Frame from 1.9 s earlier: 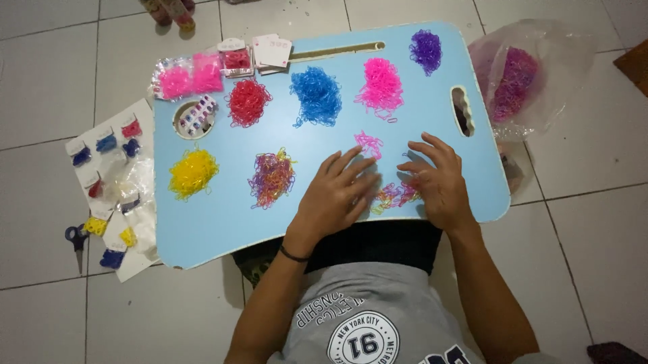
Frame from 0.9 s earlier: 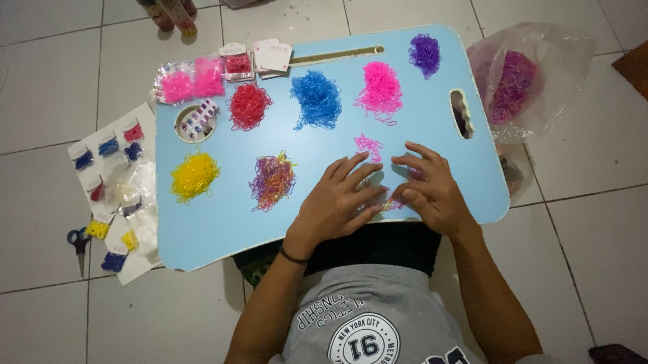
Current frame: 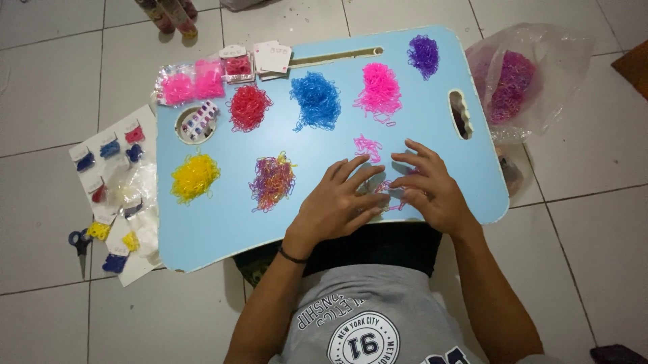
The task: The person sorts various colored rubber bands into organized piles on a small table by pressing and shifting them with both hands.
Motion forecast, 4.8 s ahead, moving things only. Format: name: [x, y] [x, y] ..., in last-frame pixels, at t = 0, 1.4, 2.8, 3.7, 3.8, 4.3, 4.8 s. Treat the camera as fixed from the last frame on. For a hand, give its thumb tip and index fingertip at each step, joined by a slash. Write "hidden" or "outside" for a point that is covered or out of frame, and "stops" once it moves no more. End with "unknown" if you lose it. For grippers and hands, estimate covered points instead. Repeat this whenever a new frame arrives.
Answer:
small bunch of mixed-color rubber bands: [394, 194] [394, 194] [391, 193] [384, 195] [381, 197] [374, 201] [371, 203]
left hand: [379, 209]/[382, 199] [382, 207]/[379, 191] [383, 215]/[369, 205] [376, 196]/[372, 187] [374, 196]/[367, 191] [372, 192]/[370, 178] [370, 190]/[372, 173]
right hand: [401, 193]/[390, 190] [405, 186]/[392, 189] [394, 190]/[388, 185] [392, 187]/[384, 181] [392, 185]/[384, 171] [388, 185]/[384, 163] [388, 183]/[385, 163]

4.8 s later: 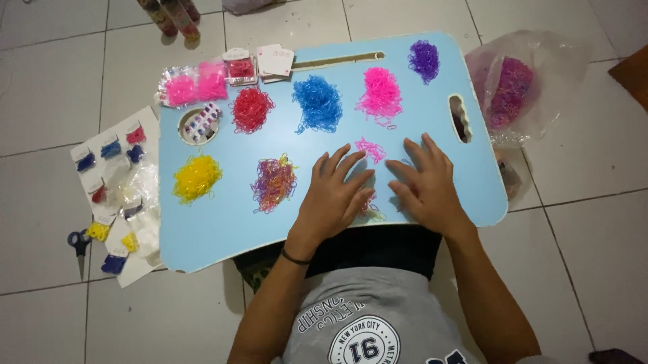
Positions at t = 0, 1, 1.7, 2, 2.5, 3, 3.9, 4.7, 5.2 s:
small bunch of mixed-color rubber bands: [373, 203] [352, 198] [355, 192] [352, 189] [357, 189] [393, 187] [411, 185] [396, 184] [402, 182]
left hand: [372, 190]/[374, 173] [325, 177]/[331, 169] [363, 242]/[363, 203] [381, 252]/[377, 208] [385, 243]/[383, 203] [381, 226]/[374, 186] [386, 210]/[387, 182] [382, 209]/[383, 189] [386, 193]/[383, 176]
right hand: [390, 183]/[387, 164] [406, 180]/[405, 161] [409, 179]/[408, 160] [411, 179]/[410, 161] [420, 176]/[416, 159] [435, 171]/[418, 157] [444, 166]/[430, 155] [389, 204]/[387, 174] [406, 183]/[410, 165]

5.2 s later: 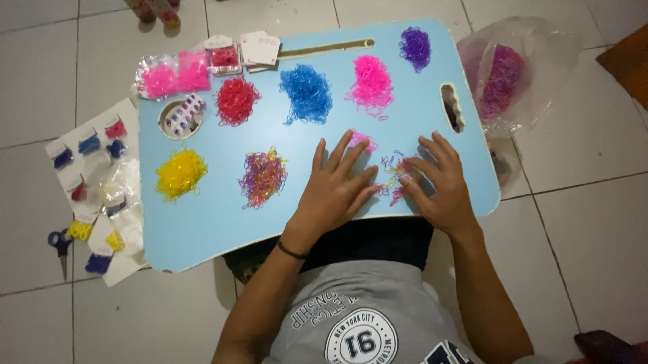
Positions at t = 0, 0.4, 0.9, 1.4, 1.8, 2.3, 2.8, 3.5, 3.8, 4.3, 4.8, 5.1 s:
small bunch of mixed-color rubber bands: [395, 178] [395, 181] [394, 187] [394, 189] [396, 188] [394, 189] [393, 189] [385, 190] [386, 191] [396, 189] stops
left hand: [379, 189]/[376, 171] [382, 196]/[387, 165] [381, 198]/[382, 170] [382, 200]/[384, 178] [383, 202]/[386, 178] [382, 200]/[387, 177] [383, 199]/[381, 178] [375, 181]/[365, 171] [380, 186]/[377, 166] [381, 191]/[384, 172] [388, 203]/[386, 180] [387, 203]/[389, 178]
right hand: [399, 179]/[403, 160] [393, 192]/[393, 171] [395, 185]/[396, 167] [398, 188]/[391, 182] [403, 182]/[396, 172] [399, 184]/[391, 179] [400, 182]/[394, 167] [394, 187]/[391, 161] [389, 190]/[391, 153] [415, 175]/[406, 180] [413, 178]/[397, 180] [409, 180]/[396, 175]

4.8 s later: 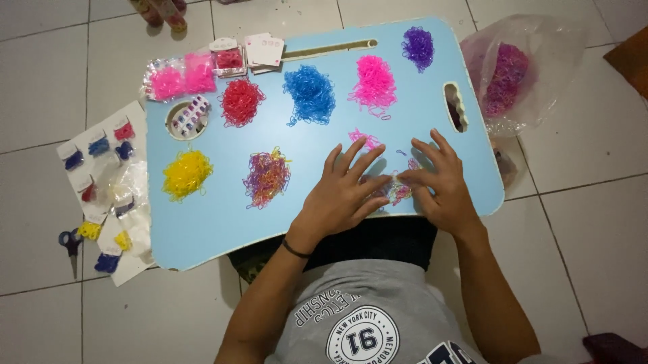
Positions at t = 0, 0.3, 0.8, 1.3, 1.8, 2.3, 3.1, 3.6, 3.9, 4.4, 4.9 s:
left hand: [389, 201]/[386, 179] [387, 202]/[390, 176] [387, 200]/[384, 182] [388, 200]/[386, 179] [387, 200]/[386, 178] [387, 200]/[385, 178] [386, 197]/[387, 171] [383, 194]/[383, 169] [382, 191]/[381, 160] [381, 189]/[377, 162] [383, 191]/[387, 166]
right hand: [414, 177]/[398, 179] [410, 178]/[397, 174] [417, 175]/[406, 178] [409, 180]/[397, 176] [417, 174]/[407, 167] [418, 172]/[408, 177] [400, 184]/[390, 165] [395, 187]/[389, 157] [388, 186]/[389, 154] [394, 184]/[396, 164] [393, 187]/[393, 168]

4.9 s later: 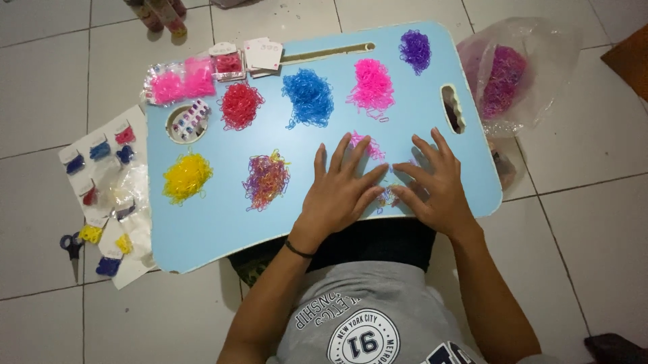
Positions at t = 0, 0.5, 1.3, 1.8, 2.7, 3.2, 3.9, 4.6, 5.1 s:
left hand: [382, 191]/[385, 166] [380, 187]/[380, 159] [373, 178]/[377, 156] [380, 192]/[384, 171] [382, 192]/[384, 164] [381, 190]/[375, 176] [372, 186]/[374, 175] [378, 187]/[382, 159] [379, 189]/[387, 159]
right hand: [391, 187]/[391, 168] [384, 201]/[381, 178] [434, 170]/[425, 156] [420, 178]/[410, 163] [396, 189]/[390, 176] [389, 194]/[388, 178] [391, 187]/[396, 161] [383, 193]/[383, 158] [384, 193]/[382, 160]

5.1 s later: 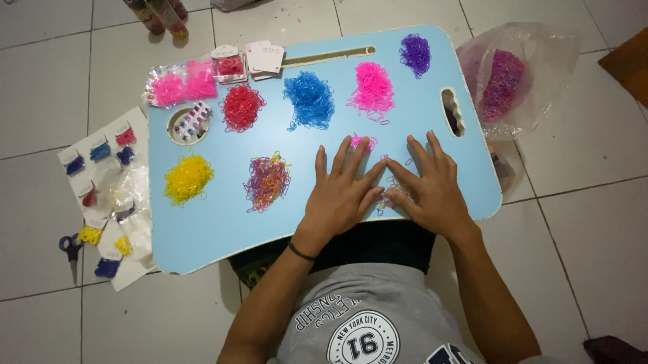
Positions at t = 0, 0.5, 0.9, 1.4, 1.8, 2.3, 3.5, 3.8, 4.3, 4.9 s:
small bunch of mixed-color rubber bands: [392, 192] [392, 192] [392, 192] [392, 192] [398, 191] [406, 190] [402, 191] [399, 195] stops
left hand: [381, 190]/[388, 160] [384, 191]/[387, 161] [384, 190]/[385, 163] [384, 191]/[385, 166] [374, 182]/[374, 172] [383, 194]/[382, 182] [391, 206]/[397, 176] [384, 199]/[389, 178] [383, 204]/[388, 192] [382, 197]/[383, 186]
right hand: [385, 193]/[383, 161] [385, 193]/[384, 161] [386, 192]/[384, 161] [388, 187]/[395, 152] [425, 171]/[422, 154] [438, 176]/[423, 168] [421, 183]/[409, 181] [419, 183]/[402, 175] [413, 186]/[404, 191] [419, 182]/[405, 189]

